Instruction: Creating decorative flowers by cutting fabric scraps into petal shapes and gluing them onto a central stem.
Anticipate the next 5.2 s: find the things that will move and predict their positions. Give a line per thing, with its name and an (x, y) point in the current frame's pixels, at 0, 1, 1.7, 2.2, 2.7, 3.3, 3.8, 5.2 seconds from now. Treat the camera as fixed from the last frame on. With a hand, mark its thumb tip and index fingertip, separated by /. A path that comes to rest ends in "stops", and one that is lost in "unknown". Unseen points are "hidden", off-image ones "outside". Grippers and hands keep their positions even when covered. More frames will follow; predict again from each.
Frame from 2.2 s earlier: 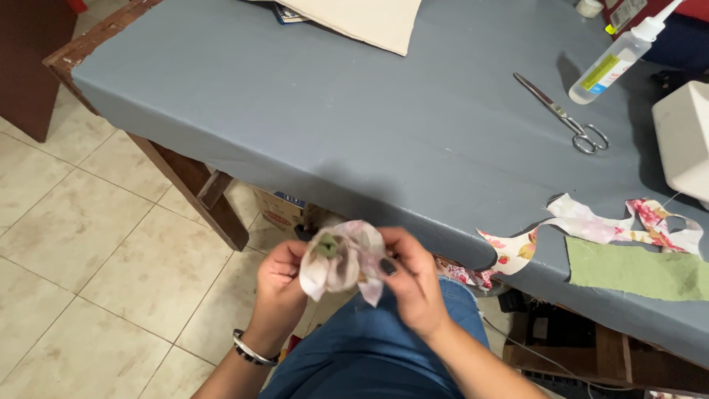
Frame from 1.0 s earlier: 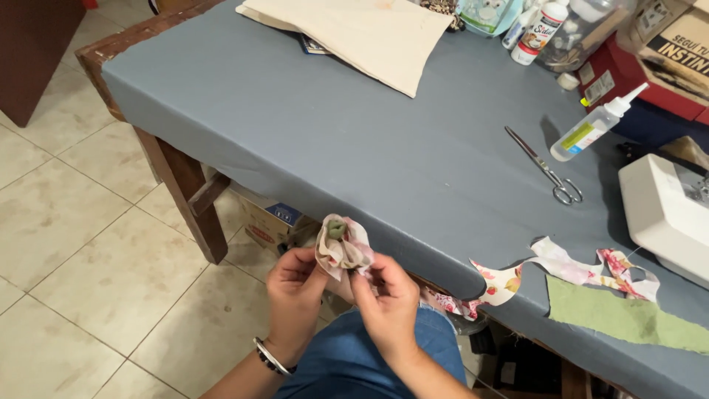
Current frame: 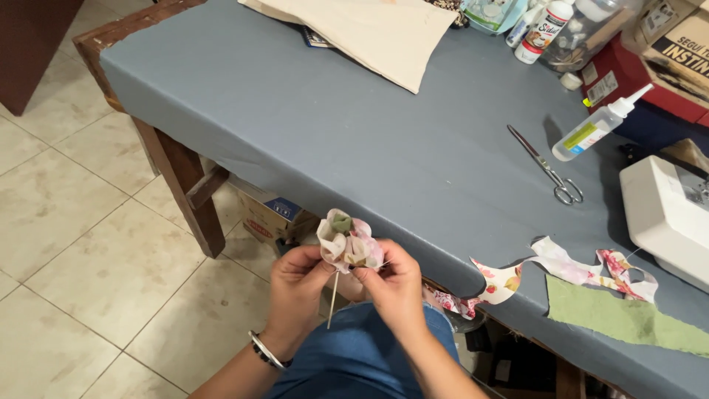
floral fabric flower on a wooden stick: (348, 243) (345, 274) (334, 291) (326, 275) (358, 246) (325, 215) (456, 21) (525, 143)
left hand: (337, 258)/(336, 252) (336, 275)/(336, 279) (323, 290)/(325, 277) (326, 284)/(341, 267) (342, 277)/(350, 270) (321, 244)/(324, 231) (417, 30)/(422, 19) (507, 132)/(518, 127)
right hand: (353, 267)/(361, 255) (364, 286)/(357, 281) (379, 294)/(382, 300) (384, 316)/(392, 277) (398, 257)/(393, 267) (461, 242)/(435, 238) (582, 57)/(543, 56) (563, 125)/(556, 118)

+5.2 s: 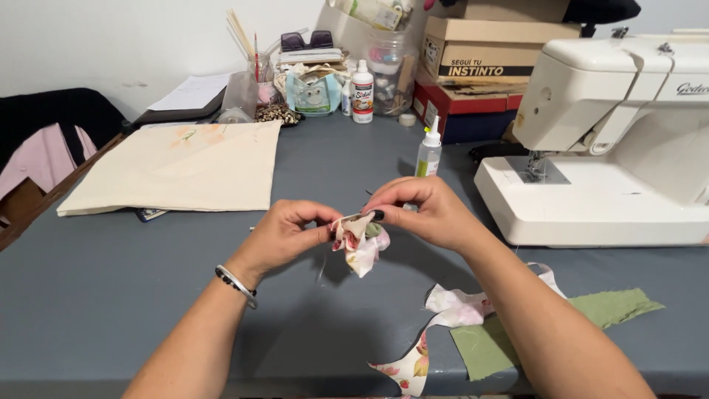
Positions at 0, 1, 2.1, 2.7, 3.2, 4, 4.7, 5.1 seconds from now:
floral fabric flower on a wooden stick: (358, 239) (346, 234) (340, 247) (354, 262) (359, 272) (341, 198) (325, 175) (337, 184)
metal scissors: (369, 193) (369, 193) (369, 193) (369, 193) (369, 193) (388, 204) (400, 148) (395, 186)
left hand: (341, 235)/(348, 226) (327, 236)/(331, 219) (326, 248)/(331, 235) (337, 261)/(344, 249) (344, 268)/(352, 256) (314, 204)/(319, 189) (306, 192)/(304, 173) (315, 198)/(316, 180)
right hand: (373, 214)/(366, 209) (379, 191)/(364, 199) (381, 206)/(368, 185) (373, 209)/(356, 214) (364, 259)/(358, 249) (404, 212)/(395, 194) (412, 164)/(406, 143) (397, 183)/(396, 181)

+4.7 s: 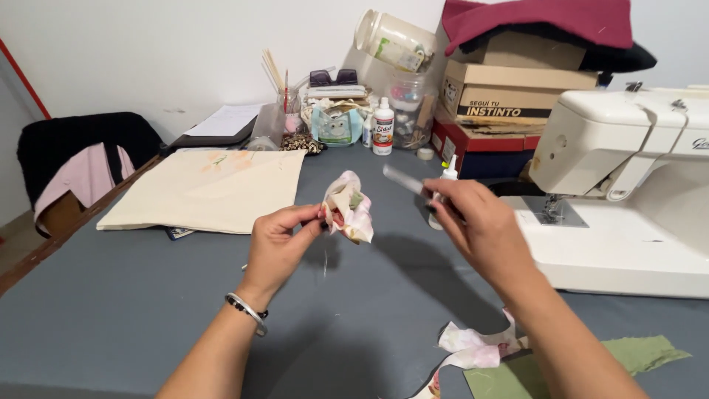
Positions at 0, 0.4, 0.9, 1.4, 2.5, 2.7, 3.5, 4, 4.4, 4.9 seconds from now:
floral fabric flower on a wooden stick: (347, 208) (357, 217) (368, 234) (372, 243) (337, 355) outside outside outside outside outside
metal scissors: (419, 187) (414, 224) (410, 239) (412, 244) (422, 259) stops
left hand: (328, 224)/(327, 206) (336, 229)/(338, 213) (344, 238)/(351, 226) (351, 243)/(359, 236) (319, 381)/(339, 347) outside outside outside outside outside
right hand: (430, 203)/(425, 184) (416, 222)/(415, 220) (400, 237)/(409, 239) (402, 247)/(404, 247) (431, 220)/(415, 220) outside outside outside outside outside

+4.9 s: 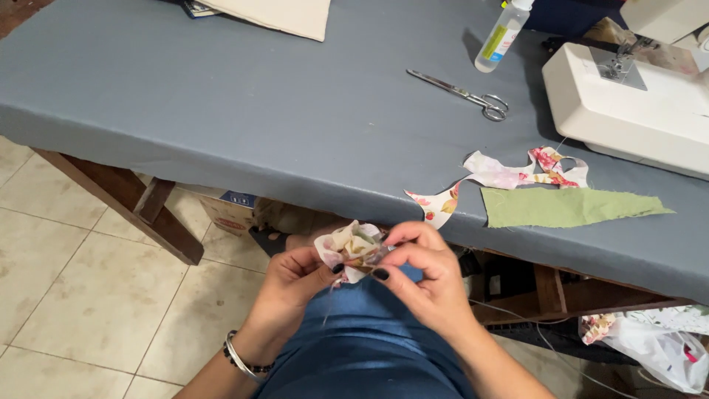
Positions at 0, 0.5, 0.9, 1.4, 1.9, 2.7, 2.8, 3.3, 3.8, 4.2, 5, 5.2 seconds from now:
floral fabric flower on a wooden stick: (350, 249) (335, 241) (343, 237) (333, 229) (281, 229) (303, 227) (300, 232) (316, 226) (454, 238) (639, 224) (660, 324) (658, 324)
long floral fabric scrap: (476, 164) (476, 164) (476, 164) (476, 164) (477, 171) (446, 108) stops
white sewing thread: hidden hidden hidden hidden hidden (543, 112) (543, 112) (540, 120) (584, 196) (623, 265) (626, 267) (628, 262)
left hand: (340, 268)/(345, 259) (326, 266)/(331, 253) (337, 262)/(341, 252) (328, 255)/(327, 246) (282, 256)/(282, 222) (306, 252)/(299, 221) (310, 247)/(300, 213) (320, 220)/(346, 209) (437, 261)/(443, 236) (618, 245)/(616, 227) (617, 306)/(628, 303) (611, 301)/(628, 301)
right hand: (381, 268)/(382, 269) (389, 246)/(378, 244) (353, 263)/(360, 246) (442, 235)/(437, 230) (458, 229)/(460, 194) (496, 32)/(489, 12) (514, 32)/(514, 33) (544, 115)/(549, 117) (688, 220)/(692, 221) (625, 268)/(632, 287) (627, 381)/outside (657, 367)/outside

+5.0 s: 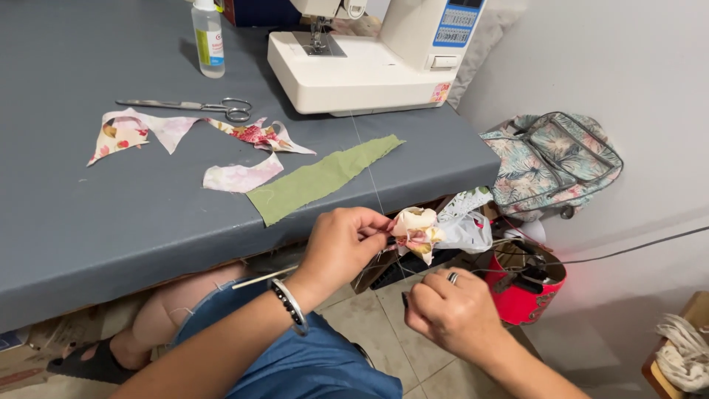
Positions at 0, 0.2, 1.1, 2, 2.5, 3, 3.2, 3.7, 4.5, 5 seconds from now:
floral fabric flower on a wooden stick: (415, 233) (415, 233) (405, 233) (397, 209) (396, 224) (384, 162) (343, 88) (344, 85) (342, 117) (328, 123)
white sewing thread: (379, 203) (376, 199) (364, 181) (362, 174) (363, 178) (355, 128) (331, 134) (322, 162) hidden hidden
left hand: (388, 236)/(394, 229) (384, 234)/(393, 227) (380, 223)/(379, 219) (371, 209)/(367, 204) (353, 217)/(359, 228) (350, 170)/(359, 153) (321, 110)/(319, 87) (322, 117)/(319, 104) (333, 139)/(331, 138) (316, 159)/(313, 157)
right hand: (413, 289)/(426, 303) (417, 269)/(433, 289) (377, 187)/(390, 204) (379, 259)/(401, 272) (392, 186)/(413, 192) (391, 75)/(398, 43) (396, 128)/(405, 132) (363, 99)/(369, 99) (380, 95)/(368, 107) (419, 122)/(401, 114)

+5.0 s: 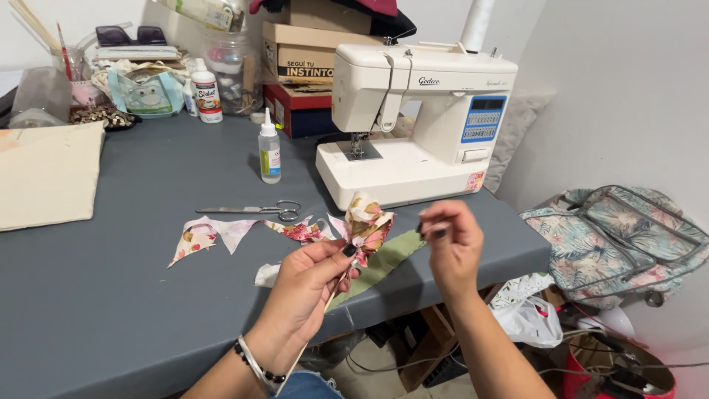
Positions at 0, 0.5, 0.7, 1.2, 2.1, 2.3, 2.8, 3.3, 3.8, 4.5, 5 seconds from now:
floral fabric flower on a wooden stick: (361, 225) (371, 229) (372, 230) (368, 236) (316, 222) (309, 220) (307, 221) (303, 211) (372, 283) (349, 188) (361, 164)
white sewing thread: hidden (355, 299) (364, 299) (361, 304) (346, 256) (345, 256) (340, 255) (336, 254) (339, 237) (344, 219) (358, 201)
left hand: (351, 257)/(349, 255) (354, 259)/(353, 244) (356, 260)/(353, 246) (353, 264)/(352, 249) (313, 254)/(306, 244) (310, 251)/(305, 241) (304, 256)/(297, 246) (302, 243)/(297, 231) (342, 279)/(348, 274) (325, 197)/(325, 192) (338, 180)/(337, 168)
right hand: (441, 226)/(426, 216) (382, 248)/(380, 251) (385, 246)/(380, 250) (420, 253)/(418, 249) (374, 248)/(367, 231) (386, 289)/(376, 288) (334, 261)/(330, 199) (350, 255)/(350, 262) (339, 210)/(340, 209) (352, 224)/(356, 226) (372, 205)/(372, 215)

